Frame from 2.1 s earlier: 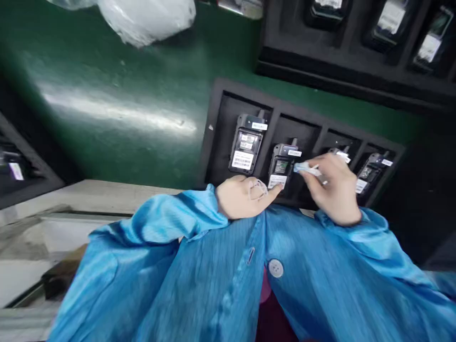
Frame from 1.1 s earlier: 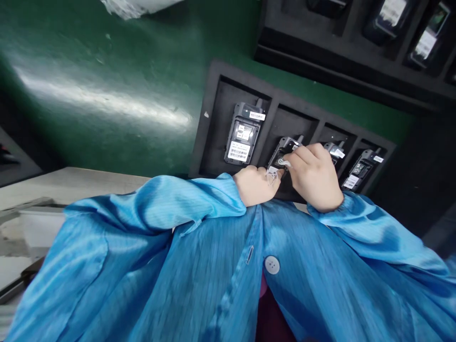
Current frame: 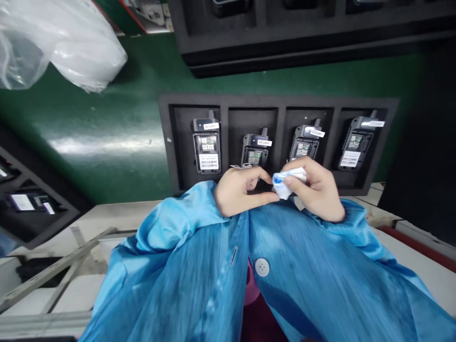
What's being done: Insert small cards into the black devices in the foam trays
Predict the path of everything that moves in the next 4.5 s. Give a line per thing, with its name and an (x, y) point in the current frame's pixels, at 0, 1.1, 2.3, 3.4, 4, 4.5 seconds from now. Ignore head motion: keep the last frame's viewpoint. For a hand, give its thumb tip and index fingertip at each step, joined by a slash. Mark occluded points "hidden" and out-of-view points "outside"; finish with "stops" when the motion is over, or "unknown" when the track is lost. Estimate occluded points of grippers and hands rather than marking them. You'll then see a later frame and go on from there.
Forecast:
white and blue wiping cloth: (286, 181) (275, 186) (262, 160) (350, 149) (313, 153) (317, 154)
bunch of white rectangular gaskets: (248, 169) (240, 169) (245, 175) (252, 174) (299, 170) (302, 170)
left hand: (280, 197)/(270, 184) (268, 181)/(263, 195) (250, 176)/(252, 171) (268, 183)/(271, 167) (298, 171)/(294, 173) (300, 172)/(300, 170)
right hand: (284, 180)/(282, 175) (271, 189)/(273, 187) (260, 158)/(263, 161) (335, 149)/(343, 143) (314, 151)/(312, 148) (314, 152)/(310, 149)

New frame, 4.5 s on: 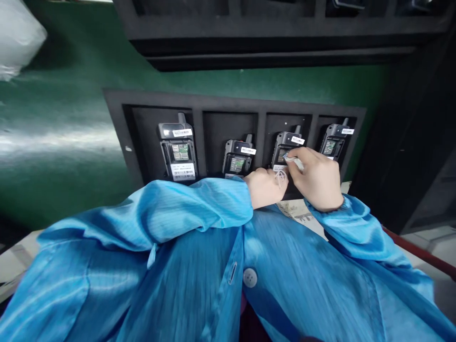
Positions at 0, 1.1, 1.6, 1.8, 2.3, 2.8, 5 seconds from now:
white and blue wiping cloth: (294, 161) (395, 168) (376, 154) (363, 147) (356, 146) (355, 145) hidden
bunch of white rectangular gaskets: (281, 177) (279, 175) (323, 168) (322, 162) (324, 164) (325, 163) hidden
left hand: (279, 179)/(279, 175) (276, 178)/(286, 169) (321, 172)/(330, 163) (324, 165)/(326, 157) (327, 166)/(317, 165) (326, 167)/(316, 167) unknown
right hand: (291, 159)/(287, 156) (350, 159)/(353, 155) (345, 151)/(343, 150) (342, 146)/(337, 148) (342, 148)/(335, 153) (343, 147)/(336, 149) (352, 146)/(357, 134)

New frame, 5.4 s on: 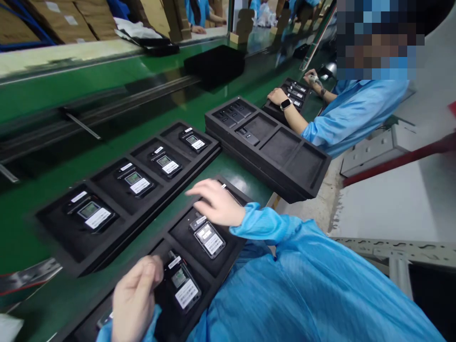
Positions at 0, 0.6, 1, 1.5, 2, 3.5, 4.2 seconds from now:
bunch of white rectangular gaskets: hidden hidden hidden hidden hidden outside (169, 283)
left hand: (154, 264)/(154, 282) (138, 267)/(141, 282) (140, 268)/(143, 279) unknown
right hand: (195, 205)/(187, 196) (156, 247)/(150, 247) (158, 246)/(159, 251) (167, 253)/(147, 252) (160, 248)/(152, 251) (169, 290)/(170, 293) (183, 272)/(180, 270)

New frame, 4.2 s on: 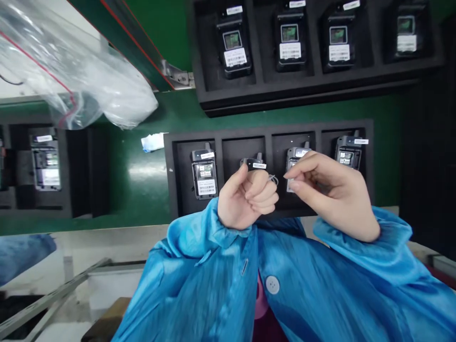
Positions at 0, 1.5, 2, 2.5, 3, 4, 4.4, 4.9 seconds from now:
bunch of white rectangular gaskets: (273, 180) (281, 184) (306, 160) (326, 142) (325, 157) stops
white rectangular gasket: hidden (290, 193) (354, 185) (344, 156) stops
left hand: (249, 162)/(246, 197) (264, 170)/(293, 167) (280, 174)/(292, 158) (353, 171)/(345, 176) (340, 189)/(343, 169) (337, 183)/(345, 162) (336, 183)/(343, 162) (337, 184)/(340, 160)
right hand: (289, 183)/(286, 179) (301, 203)/(301, 201) (369, 185)/(379, 179) (363, 156)/(362, 158) (361, 150)/(356, 153) (374, 160)/(370, 152) (361, 176)/(352, 165) (356, 173)/(354, 161)

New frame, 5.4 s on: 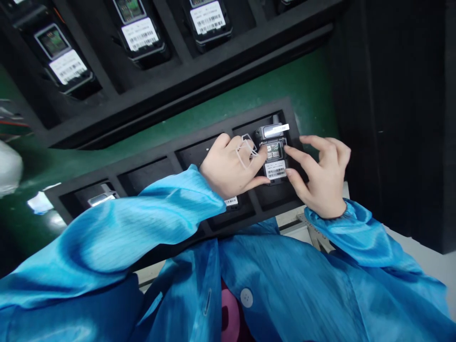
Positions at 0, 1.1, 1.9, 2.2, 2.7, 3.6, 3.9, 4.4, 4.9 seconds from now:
bunch of white rectangular gaskets: (247, 150) (157, 195) (150, 231) (176, 210) (201, 188) (207, 188) (207, 190) (202, 176) (143, 187)
white rectangular gasket: hidden hidden (177, 219) (218, 210) (222, 181) stops
left hand: (271, 182)/(264, 146) (129, 192)/(164, 225) (125, 208)/(173, 216) (138, 194)/(180, 201) (210, 218)/(216, 195) (220, 223)/(217, 190) (220, 222)/(216, 194) (222, 211)/(214, 176) (177, 224)/(181, 197)
right hand: (286, 171)/(287, 148) (288, 173)/(287, 162) (185, 222)/(190, 217) (219, 206)/(223, 203) (229, 177)/(232, 174) (246, 196)/(235, 187) (244, 197)/(236, 189) (238, 190)/(233, 173) (229, 197)/(221, 181)

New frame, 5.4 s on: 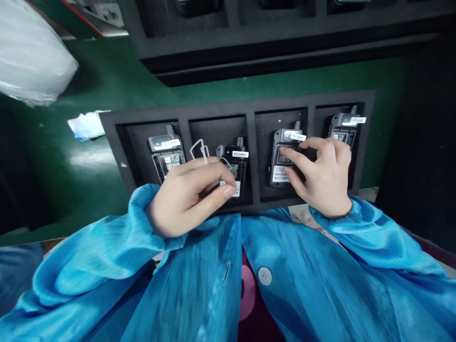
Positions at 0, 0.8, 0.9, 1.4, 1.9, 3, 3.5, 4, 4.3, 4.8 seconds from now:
bunch of white rectangular gaskets: (201, 153) (197, 163) (200, 164) (183, 158) hidden (203, 193) (201, 188) (201, 188) (202, 186) (201, 174)
white rectangular gasket: hidden hidden hidden (206, 172) (233, 178) (231, 172) stops
left hand: (232, 188)/(233, 190) (222, 194)/(222, 204) (216, 193)/(219, 209) (158, 149)/(183, 200) unknown
right hand: (287, 169)/(285, 149) (287, 171)/(285, 152) (286, 171)/(284, 153) (217, 177)/(218, 166) (240, 178)/(240, 179) (239, 171)/(242, 170) (240, 173)/(242, 168) (253, 188)/(240, 182) (252, 187)/(242, 177) (251, 185)/(242, 169)

